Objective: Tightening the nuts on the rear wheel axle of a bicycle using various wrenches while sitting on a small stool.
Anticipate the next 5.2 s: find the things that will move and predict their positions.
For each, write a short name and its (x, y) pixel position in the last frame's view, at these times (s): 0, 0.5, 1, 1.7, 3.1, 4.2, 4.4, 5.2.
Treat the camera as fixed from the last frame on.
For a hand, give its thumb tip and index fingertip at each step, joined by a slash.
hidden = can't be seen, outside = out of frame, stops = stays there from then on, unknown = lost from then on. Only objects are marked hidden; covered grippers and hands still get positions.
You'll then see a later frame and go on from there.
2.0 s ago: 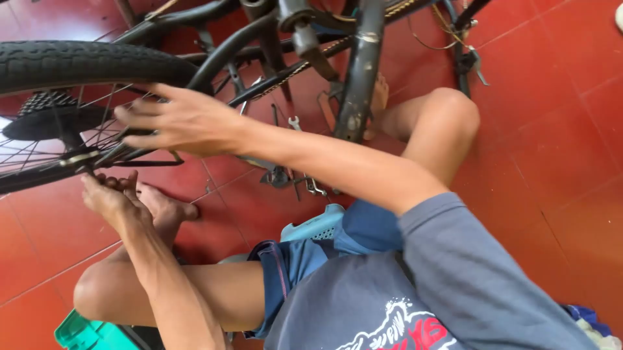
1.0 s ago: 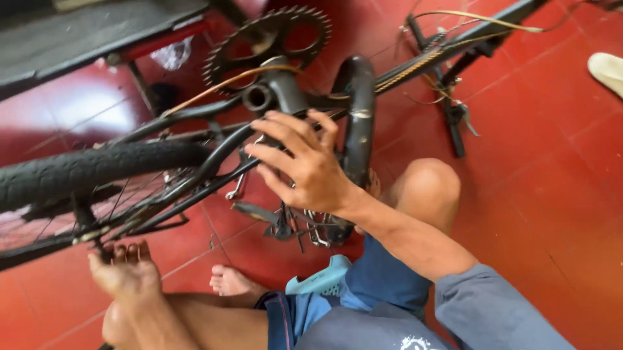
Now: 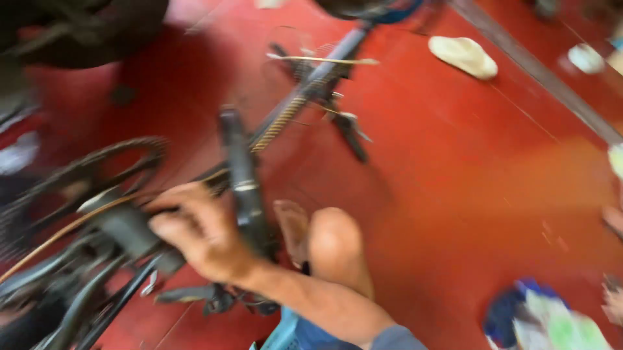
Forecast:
left hand: (214, 194)/(213, 202) (280, 206)/(279, 210) (171, 209)/(170, 213) (45, 305)/(75, 309) (59, 303)/(90, 300) (46, 306)/(77, 294) (65, 297)/(77, 293) (49, 303)/(85, 287)
right hand: (167, 221)/(163, 204) (394, 172)/(401, 160) unknown

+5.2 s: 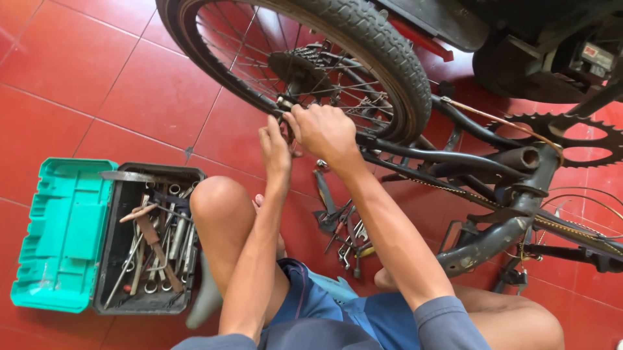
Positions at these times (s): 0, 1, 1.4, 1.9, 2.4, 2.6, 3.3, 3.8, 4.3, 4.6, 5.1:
left hand: (271, 114)/(286, 127) (273, 118)/(286, 134) (271, 120)/(281, 131) (268, 120)/(280, 130) (268, 117)/(281, 135) (269, 120)/(284, 127) (265, 120)/(282, 134) (262, 118)/(282, 138) (268, 121)/(285, 129) (273, 124)/(278, 134) (261, 124)/(273, 131)

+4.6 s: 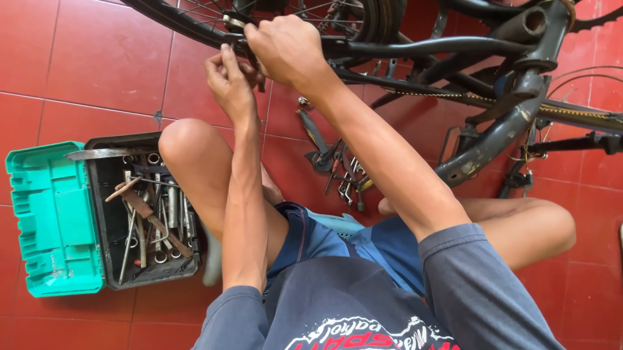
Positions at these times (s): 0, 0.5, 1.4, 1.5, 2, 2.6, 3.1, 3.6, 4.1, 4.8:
small metal axle nut: (231, 60) (230, 61) (230, 61) (231, 64) (237, 79) hidden hidden hidden hidden (259, 68)
left hand: (224, 47)/(234, 60) (211, 51)/(230, 59) (211, 48)/(228, 65) (228, 48)/(231, 61) (226, 68)/(244, 78) (324, 154)/(318, 154) (327, 176)/(327, 175) (329, 176)/(323, 174) (345, 170)/(345, 168) (268, 71)/(255, 63)
right hand: (260, 53)/(263, 42) (245, 44)/(262, 47) (258, 42)/(261, 47) (259, 45)/(263, 48) (260, 45)/(252, 29) (337, 148)/(343, 137) (347, 193)/(348, 184) (343, 191)/(348, 188) (351, 177)/(347, 178) (372, 99)/(370, 94)

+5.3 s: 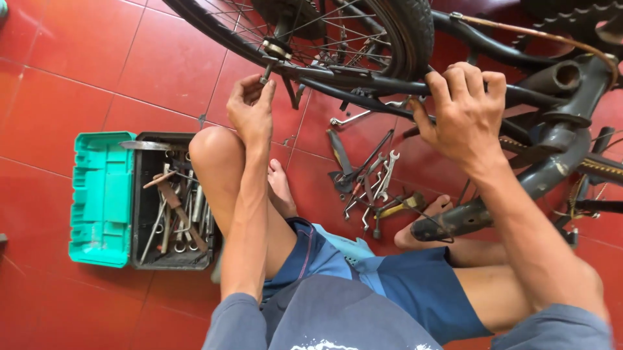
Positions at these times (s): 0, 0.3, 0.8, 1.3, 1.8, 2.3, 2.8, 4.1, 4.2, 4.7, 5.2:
left hand: (271, 80)/(261, 77) (269, 81)/(260, 75) (269, 82)/(260, 79) (271, 84)/(257, 77) (268, 83)/(248, 78) (264, 82)/(253, 82) (264, 83)/(254, 82) (254, 87)/(255, 74) (248, 88)/(254, 74) (245, 89)/(253, 79) (269, 83)/(261, 74)

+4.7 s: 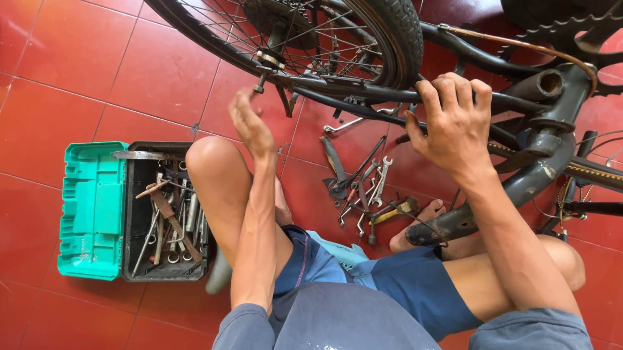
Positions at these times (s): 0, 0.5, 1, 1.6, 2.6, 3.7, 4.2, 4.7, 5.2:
left hand: (241, 97)/(250, 87) (265, 92)/(258, 83) (239, 94)/(245, 88) (273, 92)/(267, 89) (246, 85)/(272, 96) (255, 82)/(264, 91) (252, 82)/(272, 89) stops

